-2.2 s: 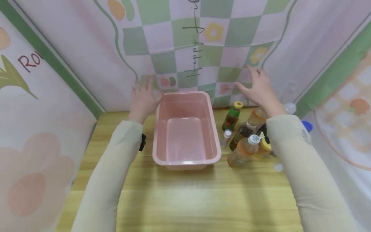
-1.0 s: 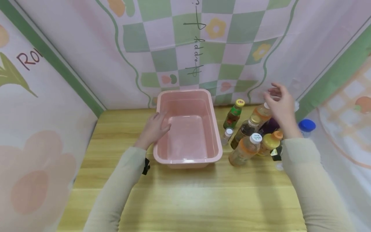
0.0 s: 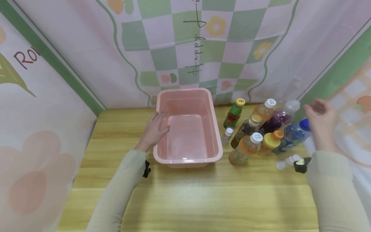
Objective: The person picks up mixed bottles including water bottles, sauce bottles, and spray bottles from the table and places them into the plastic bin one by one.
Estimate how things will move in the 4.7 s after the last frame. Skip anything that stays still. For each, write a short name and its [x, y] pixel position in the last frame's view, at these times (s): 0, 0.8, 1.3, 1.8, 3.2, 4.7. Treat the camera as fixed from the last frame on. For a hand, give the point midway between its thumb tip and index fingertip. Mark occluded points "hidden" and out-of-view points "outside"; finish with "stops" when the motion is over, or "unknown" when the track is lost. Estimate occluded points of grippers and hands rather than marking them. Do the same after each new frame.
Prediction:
blue-capped drink bottle: [293, 137] [292, 137] [293, 137] [302, 132] [295, 86] [186, 101]
right hand: [316, 101] [311, 120] [314, 119] [329, 114] [333, 50] [192, 79]

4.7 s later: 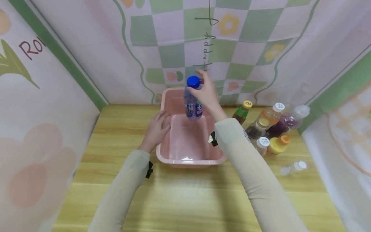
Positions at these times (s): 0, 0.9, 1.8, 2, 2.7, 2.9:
blue-capped drink bottle: [194, 101] [181, 112] stops
right hand: [200, 78] [190, 96] [187, 97] [188, 96] [201, 86] [205, 84]

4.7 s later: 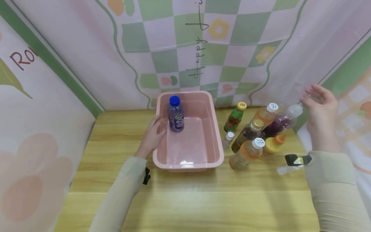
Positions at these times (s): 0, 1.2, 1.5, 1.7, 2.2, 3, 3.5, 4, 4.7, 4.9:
purple drink bottle with clear cap: [282, 122] [283, 122] [283, 122] [282, 122] [281, 122] [300, 112] [313, 97] [294, 92] [225, 92] [212, 97]
right hand: [312, 89] [303, 109] [301, 109] [303, 109] [302, 107] [326, 86] [345, 61] [325, 49] [247, 58] [232, 65]

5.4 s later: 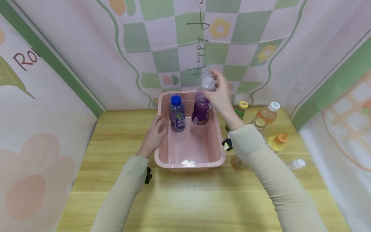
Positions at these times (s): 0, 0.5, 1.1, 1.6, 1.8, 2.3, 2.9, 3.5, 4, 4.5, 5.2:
purple drink bottle with clear cap: [203, 104] [198, 110] [194, 114] stops
right hand: [215, 81] [210, 91] [203, 98] [203, 95] [204, 94] [204, 93] [206, 94] [210, 89] [215, 84] [238, 81] [272, 83]

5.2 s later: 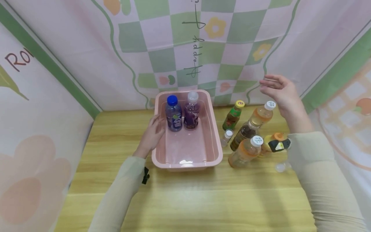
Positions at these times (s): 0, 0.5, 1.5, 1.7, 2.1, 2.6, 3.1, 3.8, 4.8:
orange drink bottle with white cap: [261, 115] [261, 115] [261, 115] [261, 115] [261, 115] [262, 114] [265, 109] [274, 93] [237, 85]
right hand: [268, 82] [277, 89] [278, 100] [278, 101] [279, 101] [281, 100] [288, 89] [307, 61] [260, 47]

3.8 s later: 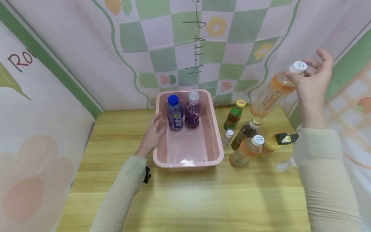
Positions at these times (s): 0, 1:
orange drink bottle with white cap: [275, 92] [238, 85]
right hand: [309, 60] [261, 46]

